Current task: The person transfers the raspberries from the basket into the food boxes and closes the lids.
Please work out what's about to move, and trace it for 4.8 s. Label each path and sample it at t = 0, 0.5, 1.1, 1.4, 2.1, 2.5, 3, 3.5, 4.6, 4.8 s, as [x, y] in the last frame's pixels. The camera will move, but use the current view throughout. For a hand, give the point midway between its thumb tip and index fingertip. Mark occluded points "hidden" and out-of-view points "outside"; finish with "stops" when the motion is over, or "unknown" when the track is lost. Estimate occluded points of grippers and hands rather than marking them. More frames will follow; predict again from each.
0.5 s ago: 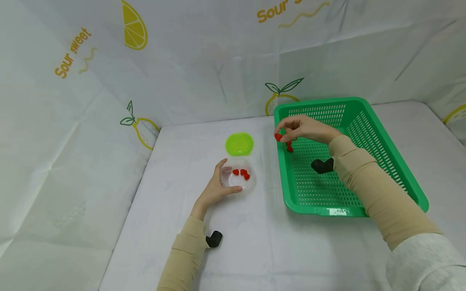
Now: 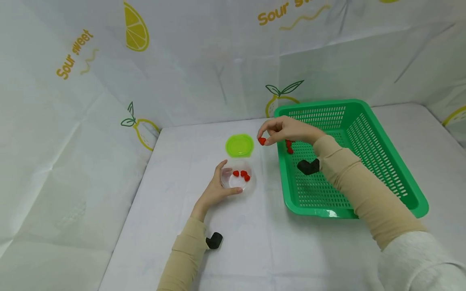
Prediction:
red raspberry: [261, 141] [240, 148] [233, 158] [235, 163] [233, 167] [233, 187] stops
right hand: [268, 140] [245, 148] [238, 159] [239, 164] [237, 167] [237, 168] [238, 159] [260, 133] [296, 139] [296, 145]

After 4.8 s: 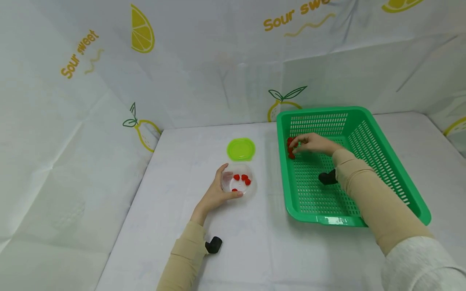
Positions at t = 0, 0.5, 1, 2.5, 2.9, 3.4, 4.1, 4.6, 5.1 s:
red raspberry: [292, 156] [293, 156] [291, 157] [289, 146] [286, 141] [263, 143] [236, 151] [228, 158] [230, 161]
right hand: [298, 150] [299, 157] [298, 158] [296, 149] [291, 144] [270, 146] [242, 154] [234, 160] [236, 163]

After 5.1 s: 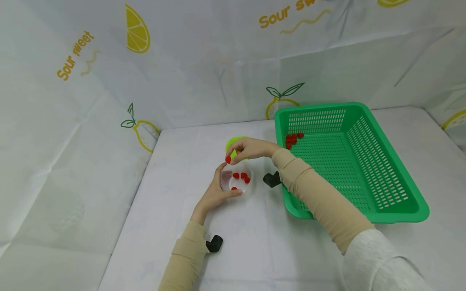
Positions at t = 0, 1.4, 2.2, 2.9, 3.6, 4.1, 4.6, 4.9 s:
red raspberry: [228, 160] [235, 172] [238, 185] stops
right hand: [234, 161] [241, 173] [243, 173] [243, 163] [274, 135] [295, 127] [297, 141] [297, 145]

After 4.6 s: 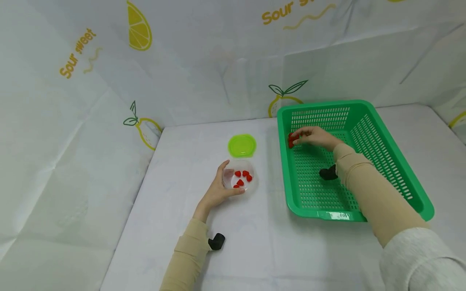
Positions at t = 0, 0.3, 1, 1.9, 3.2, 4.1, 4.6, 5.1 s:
red raspberry: [291, 145] [291, 145] [291, 144] [293, 144] [266, 123] [231, 145] [230, 154] [234, 163]
right hand: [299, 139] [300, 143] [297, 146] [298, 146] [273, 125] [237, 146] [236, 157] [240, 165]

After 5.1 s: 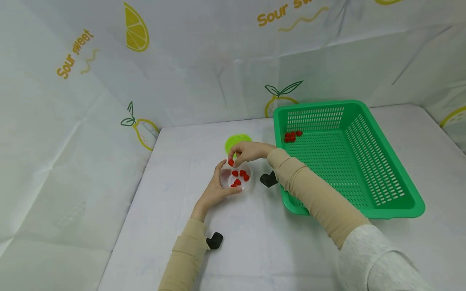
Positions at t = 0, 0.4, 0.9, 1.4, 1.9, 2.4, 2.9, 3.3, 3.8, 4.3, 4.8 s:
red raspberry: [231, 162] [235, 167] [241, 177] stops
right hand: [237, 165] [241, 169] [242, 171] [242, 171] [240, 161] [259, 133] [290, 121] [296, 126] [297, 134] [298, 140] [298, 141]

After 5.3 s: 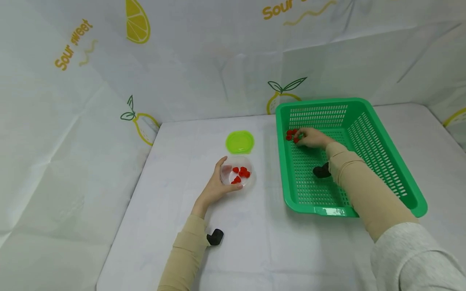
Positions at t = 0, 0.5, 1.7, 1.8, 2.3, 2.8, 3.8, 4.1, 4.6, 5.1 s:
red raspberry: [296, 140] [297, 139] [282, 126] [278, 126] [255, 130] [238, 140] [238, 162] [239, 163] [241, 162] [240, 166]
right hand: [301, 141] [302, 140] [287, 127] [283, 127] [260, 131] [242, 141] [243, 165] stops

